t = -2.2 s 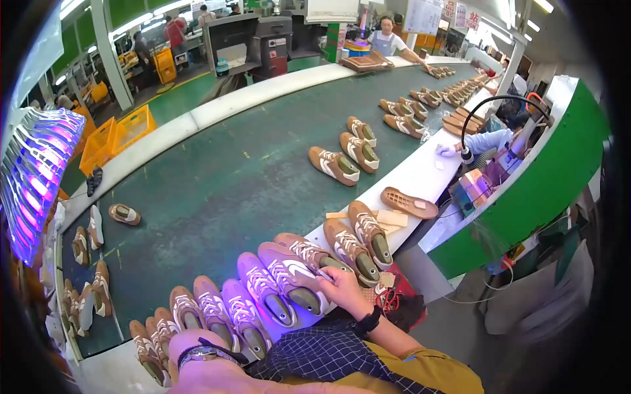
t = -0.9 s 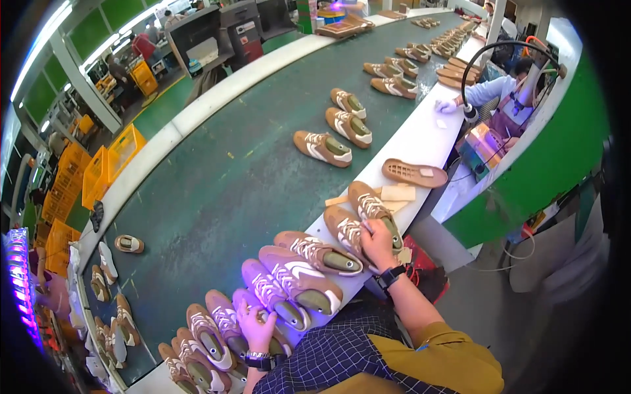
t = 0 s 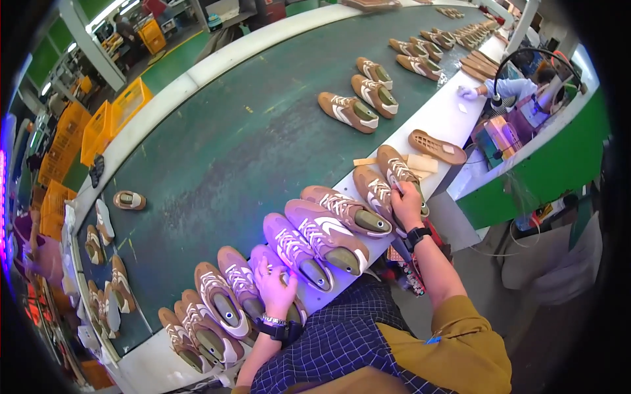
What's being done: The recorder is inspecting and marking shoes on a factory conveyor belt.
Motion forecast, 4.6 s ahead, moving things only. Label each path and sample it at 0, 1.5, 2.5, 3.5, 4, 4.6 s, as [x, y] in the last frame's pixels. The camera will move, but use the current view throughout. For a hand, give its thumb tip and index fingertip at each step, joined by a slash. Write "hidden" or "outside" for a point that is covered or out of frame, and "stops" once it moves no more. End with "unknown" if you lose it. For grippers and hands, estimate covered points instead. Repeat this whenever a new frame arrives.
brown sneaker with white stripes: [347, 111] [347, 111] [330, 136] [255, 288] [253, 265] [256, 260]
brown sneaker with white stripes: [327, 236] [327, 236] [327, 236] [332, 245] [339, 199] [341, 189]
left hand: [293, 277]/[284, 270] [286, 279]/[281, 274] [276, 252]/[261, 242] [236, 310]/[252, 278] [227, 279]/[229, 257] [242, 276]/[238, 256]
right hand: [396, 191]/[395, 188] [360, 160]/[355, 158] [339, 131]/[332, 134] [334, 253]/[318, 245] [348, 183]/[327, 179] [362, 174]/[341, 171]

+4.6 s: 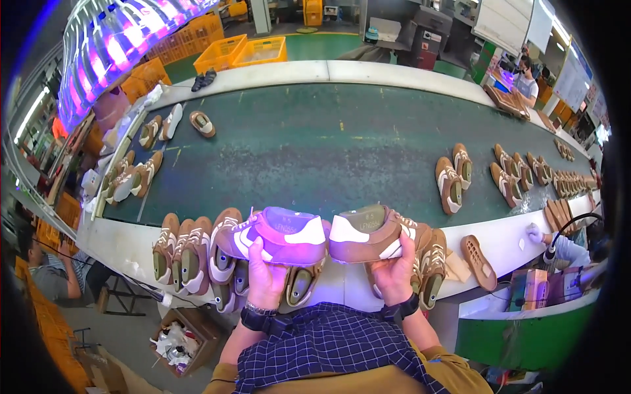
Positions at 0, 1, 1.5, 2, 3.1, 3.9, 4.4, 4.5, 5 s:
brown sneaker with white stripes: [274, 237] [276, 240] [285, 242] [250, 162] stops
brown sneaker with white stripes: [380, 234] [382, 239] [383, 246] [374, 260] [298, 105] stops
brown sneaker with white stripes: [449, 184] [449, 184] [449, 184] [449, 184] [436, 189] [330, 215] [322, 213] [316, 223] [283, 236]
brown sneaker with white stripes: [462, 164] [462, 164] [462, 164] [462, 164] [462, 164] [457, 172] [401, 204] [386, 215] [347, 211]
left hand: [257, 237]/[266, 223] [268, 237]/[277, 225] [271, 234]/[275, 220] [253, 207]/[258, 210] [316, 223]/[319, 223] [320, 214]/[325, 212] [300, 221]/[339, 232] [300, 234]/[338, 248] [263, 263]/[285, 237]
right hand: [404, 233]/[390, 221] [409, 235]/[395, 225] [407, 239]/[395, 227] [396, 252]/[378, 244] [433, 202]/[439, 202] [453, 184]/[463, 184] [419, 229]/[401, 218] [409, 246]/[390, 228] [381, 268]/[369, 217]

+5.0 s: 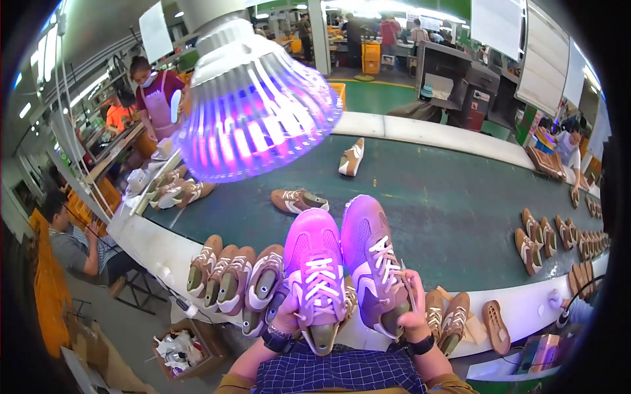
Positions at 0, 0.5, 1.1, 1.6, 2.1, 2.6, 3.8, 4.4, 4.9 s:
brown sneaker with white stripes: [315, 276] [316, 287] [319, 290] [320, 288] [303, 264] [303, 268] [297, 269] [319, 212] [329, 209]
brown sneaker with white stripes: [375, 264] [364, 293] [363, 297] [375, 293] [395, 277] [395, 280] [400, 287] [389, 308] [376, 168]
left hand: [293, 296]/[317, 277] [301, 301]/[318, 285] [311, 319]/[308, 283] [315, 314]/[310, 278] [290, 262]/[301, 251] [294, 265]/[304, 258] [297, 269]/[302, 260] [302, 228]/[311, 232] [318, 277]/[323, 278]
right hand: [395, 316]/[394, 271] [384, 311]/[364, 282] [369, 325]/[371, 278] [380, 310]/[377, 274] [412, 272]/[408, 257] [413, 276]/[408, 266] [413, 282]/[409, 273] [406, 303]/[392, 299] [397, 170]/[392, 168]

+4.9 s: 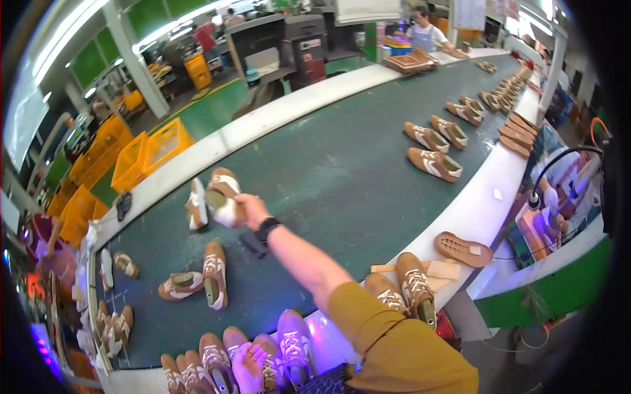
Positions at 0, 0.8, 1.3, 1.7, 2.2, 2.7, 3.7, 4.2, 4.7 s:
brown sneaker with white stripes: [225, 196] [214, 186] stops
brown sneaker with white stripes: [435, 164] [417, 156] [420, 160] [376, 201] [284, 288] [275, 290] [290, 289] [302, 298] [260, 370]
brown sneaker with white stripes: [426, 136] [426, 136] [426, 136] [426, 136] [426, 136] [406, 133] [403, 150] [357, 215] [320, 322]
left hand: [251, 342]/[256, 337] [280, 309]/[284, 306] [279, 305]/[282, 304] [314, 285]/[315, 281] [290, 296]/[296, 293] [299, 288]/[303, 288] [307, 284]/[310, 282] [286, 305]/[295, 295] [238, 358]/[277, 336]
right hand: [237, 196]/[233, 196] [436, 164]/[441, 158] [424, 179]/[432, 172] [372, 222]/[362, 224] [381, 163]/[386, 157] [417, 146]/[427, 139] [404, 166]/[413, 162] [375, 217]/[361, 224] [326, 295]/[303, 326]

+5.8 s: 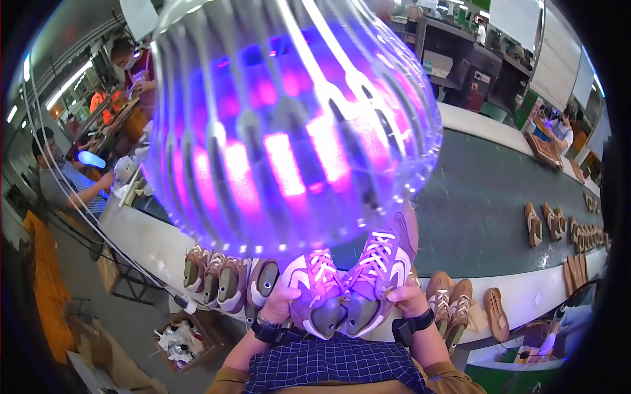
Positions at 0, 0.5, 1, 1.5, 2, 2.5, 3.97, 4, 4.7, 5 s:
brown sneaker with white stripes: [315, 291] [304, 262] [298, 258] [302, 257] [301, 257] [300, 257] [322, 266] [322, 267] [286, 279] [231, 275]
brown sneaker with white stripes: [380, 274] [403, 259] [398, 262] [399, 264] [398, 264] [401, 265] [395, 277] [395, 278] [412, 294] [390, 294]
left hand: [298, 292]/[316, 258] [288, 262]/[302, 247] [283, 257]/[294, 248] [287, 256]/[298, 249] [289, 258]/[300, 250] [292, 259]/[293, 247] [301, 258]/[317, 250] [302, 259]/[318, 250] [276, 278]/[288, 270] [222, 279]/[235, 268]
right hand: [391, 297]/[377, 262] [414, 263]/[403, 246] [403, 265]/[391, 257] [403, 266]/[391, 258] [402, 267]/[391, 260] [400, 271]/[391, 262] [405, 278]/[389, 269] [406, 279]/[389, 269] [423, 304]/[411, 289] [405, 301]/[394, 285]

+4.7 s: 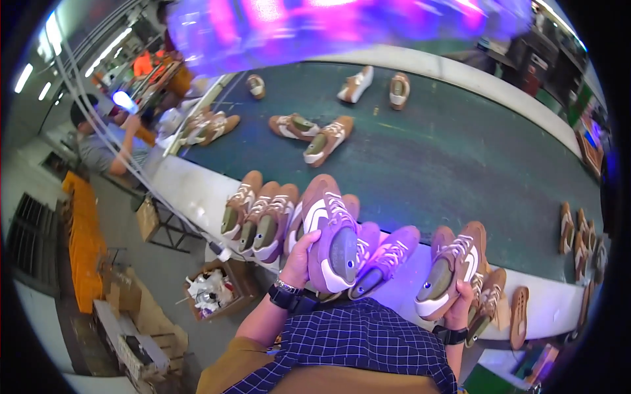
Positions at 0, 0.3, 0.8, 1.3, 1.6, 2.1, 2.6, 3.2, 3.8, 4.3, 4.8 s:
brown sneaker with white stripes: [328, 232] [270, 223] [231, 210] stops
brown sneaker with white stripes: [453, 270] [433, 265] [427, 262] [432, 269] [432, 271] [435, 277] [439, 283] [462, 278] [468, 258] [467, 263] [452, 272]
brown sneaker with white stripes: [385, 261] [385, 261] [385, 261] [385, 261] [385, 261] [394, 260] [403, 279] [404, 264] [398, 234] [403, 236] [411, 246]
left hand: [317, 231]/[330, 224] [260, 227]/[275, 217] [220, 213]/[226, 207] [217, 214]/[205, 202] [263, 236]/[256, 221] [368, 291]/[367, 263] [384, 292]/[378, 263] [390, 255]/[397, 251] [378, 226]/[385, 214] [385, 229]/[392, 220] [379, 231]/[395, 219]
right hand: [459, 284]/[451, 264] [443, 276]/[434, 256] [435, 272]/[427, 254] [438, 278]/[429, 262] [439, 280]/[429, 264] unknown

